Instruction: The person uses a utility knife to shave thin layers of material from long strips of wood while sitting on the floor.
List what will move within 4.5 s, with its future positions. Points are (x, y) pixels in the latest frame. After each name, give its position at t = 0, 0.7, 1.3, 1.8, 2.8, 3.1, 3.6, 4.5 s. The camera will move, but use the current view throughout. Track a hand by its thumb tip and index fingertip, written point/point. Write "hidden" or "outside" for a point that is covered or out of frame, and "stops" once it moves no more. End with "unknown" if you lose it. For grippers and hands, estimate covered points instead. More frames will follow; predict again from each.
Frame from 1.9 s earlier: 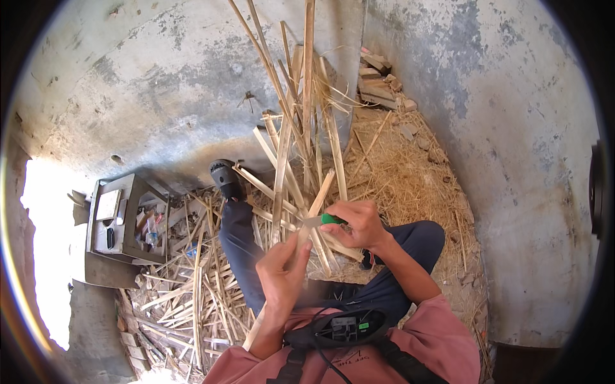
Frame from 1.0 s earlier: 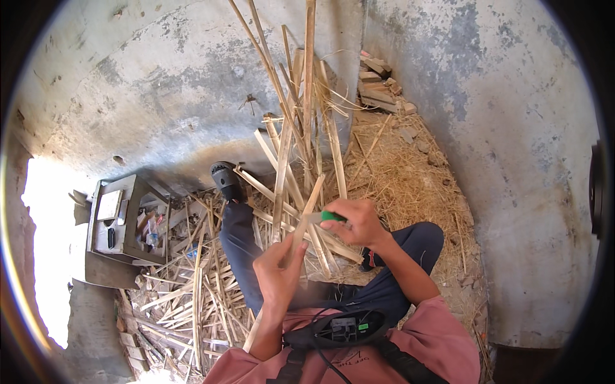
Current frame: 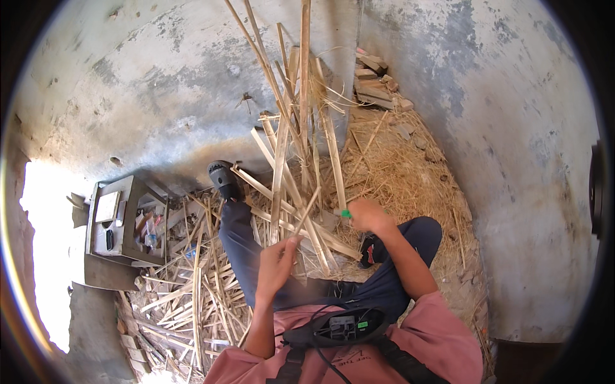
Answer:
green utility knife: (346, 214) (364, 180) (357, 184) (348, 176) (326, 204) (375, 162) (343, 188) (325, 206)
long pale wood strip: (292, 238) (292, 221) (311, 230) (301, 223) (299, 233) (299, 235) (306, 238) (299, 229)
left hand: (295, 239)/(299, 239) (291, 221)/(300, 230) (314, 225)/(316, 240) (305, 224)/(312, 224) (305, 227)/(310, 222) (302, 236)/(309, 234) (303, 235)/(316, 244) (305, 225)/(310, 231)
right hand: (347, 219)/(352, 214) (355, 187)/(360, 181) (336, 187)/(335, 186) (339, 185)/(342, 182) (318, 213)/(329, 203) (360, 166)/(367, 169) (325, 193)/(322, 190) (317, 215)/(325, 205)

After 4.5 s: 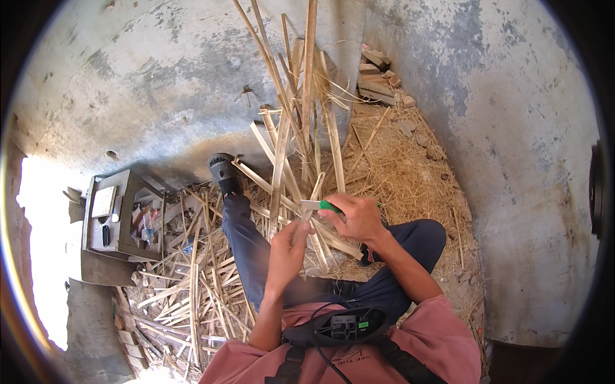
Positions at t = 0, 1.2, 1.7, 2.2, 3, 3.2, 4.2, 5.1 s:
green utility knife: (328, 205) (322, 215) (325, 208) (338, 186) (350, 189) (349, 190) (325, 212) (327, 214)
left hand: (307, 225)/(311, 231) (302, 232)/(300, 243) (299, 235)/(300, 241) (293, 242)/(295, 255) (317, 233)/(313, 236) (319, 228)/(312, 232) (308, 227)/(305, 237) (304, 232)/(302, 254)
right hand: (319, 215)/(327, 204) (315, 224)/(320, 212) (319, 216)/(326, 206) (340, 185)/(347, 182) (331, 196)/(329, 200) (332, 195)/(328, 200) (318, 221)/(327, 210) (318, 223)/(330, 211)

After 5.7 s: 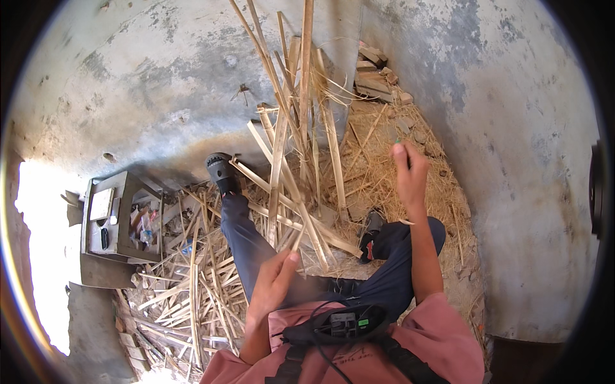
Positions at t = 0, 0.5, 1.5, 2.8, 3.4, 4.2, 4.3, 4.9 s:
green utility knife: (401, 150) (322, 217) (338, 198) (319, 218) (318, 219) (336, 199) (321, 216) (320, 220)
long pale wood strip: (291, 254) (298, 237) (294, 241) (295, 238) (295, 238) (286, 243) (287, 242) (295, 243)
left hand: (295, 252)/(293, 269) (308, 234)/(303, 237) (296, 241)/(301, 255) (294, 236)/(308, 254) (298, 234)/(301, 251) (294, 240)/(294, 249) (296, 239)/(296, 247) (303, 242)/(301, 254)
right hand: (388, 147)/(388, 157) (315, 227)/(322, 212) (334, 204)/(335, 195) (314, 226)/(318, 215) (313, 227)/(320, 215) (328, 205)/(330, 195) (314, 225)/(318, 211) (312, 231)/(320, 217)

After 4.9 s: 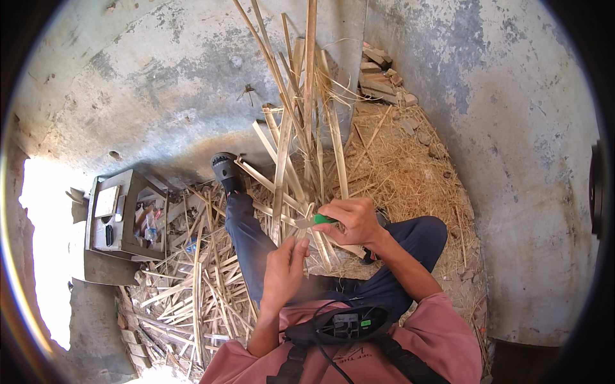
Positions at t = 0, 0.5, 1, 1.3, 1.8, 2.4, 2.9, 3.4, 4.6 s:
green utility knife: (322, 219) (324, 216) (384, 157) (327, 209) (317, 221) (361, 179) (320, 220) (321, 214) (337, 204)
long pale wood strip: (297, 242) (296, 242) (288, 255) (291, 240) (296, 235) (297, 246) (298, 238) (296, 237) (303, 241)
left hand: (305, 240)/(303, 253) (303, 240)/(301, 254) (291, 254)/(292, 275) (291, 237)/(295, 256) (301, 233)/(297, 241) (300, 244)/(302, 258) (301, 234)/(305, 247) (299, 233)/(302, 248) (304, 241)/(311, 247)
right hand: (314, 230)/(323, 216) (316, 227)/(326, 213) (378, 156)/(374, 160) (318, 218)/(324, 209) (310, 230)/(315, 217) (352, 183)/(354, 180) (312, 230)/(318, 218) (313, 224)/(319, 212) (317, 219)/(311, 212)

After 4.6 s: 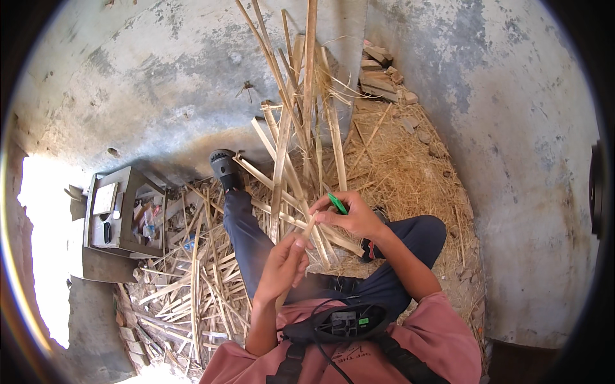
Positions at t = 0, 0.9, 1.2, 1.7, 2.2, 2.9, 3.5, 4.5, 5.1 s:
green utility knife: (336, 203) (318, 222) (319, 221) (320, 218) (364, 177) (322, 219) (404, 151) (326, 222) (328, 217)
long pale wood strip: (302, 240) (293, 242) (293, 240) (293, 242) (294, 248) (293, 244) (294, 261) (295, 249) (293, 251)
left hand: (302, 240)/(310, 245) (304, 232)/(309, 226) (304, 231)/(306, 221) (303, 231)/(306, 222) (299, 244)/(300, 236) (303, 235)/(304, 227) (299, 255)/(311, 251) (311, 242)/(303, 233) (308, 244)/(302, 231)
right hand: (315, 217)/(310, 211) (311, 231)/(316, 219) (312, 230)/(317, 218) (314, 227)/(321, 215) (354, 180)/(354, 176) (313, 229)/(321, 216) (384, 152)/(383, 153) (315, 233)/(327, 218) (322, 222)/(331, 209)

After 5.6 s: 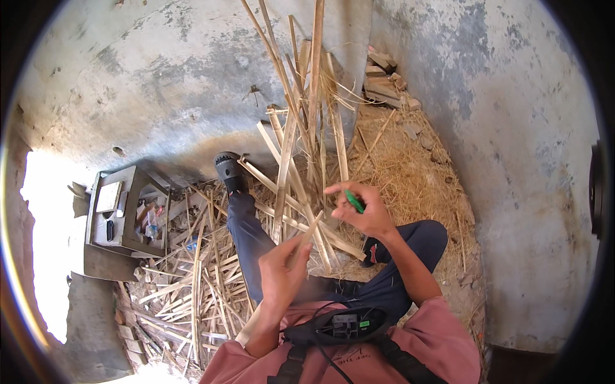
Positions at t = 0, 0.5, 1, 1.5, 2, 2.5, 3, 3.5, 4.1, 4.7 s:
green utility knife: (353, 201) (347, 204) (320, 226) (320, 225) (401, 149) (319, 229) (319, 227) (320, 222) (363, 176) (342, 210)
long pale wood strip: (299, 247) (301, 246) (293, 246) (291, 246) (293, 261) (294, 249) (293, 249) (291, 250) (293, 253) (298, 251)
right hand: (334, 205)/(332, 199) (329, 209)/(324, 209) (313, 236)/(320, 223) (315, 235)/(322, 221) (386, 154)/(385, 159) (311, 240)/(318, 225) (312, 237)/(321, 223) (313, 233)/(322, 220) (353, 183)/(348, 178) (319, 224)/(319, 220)

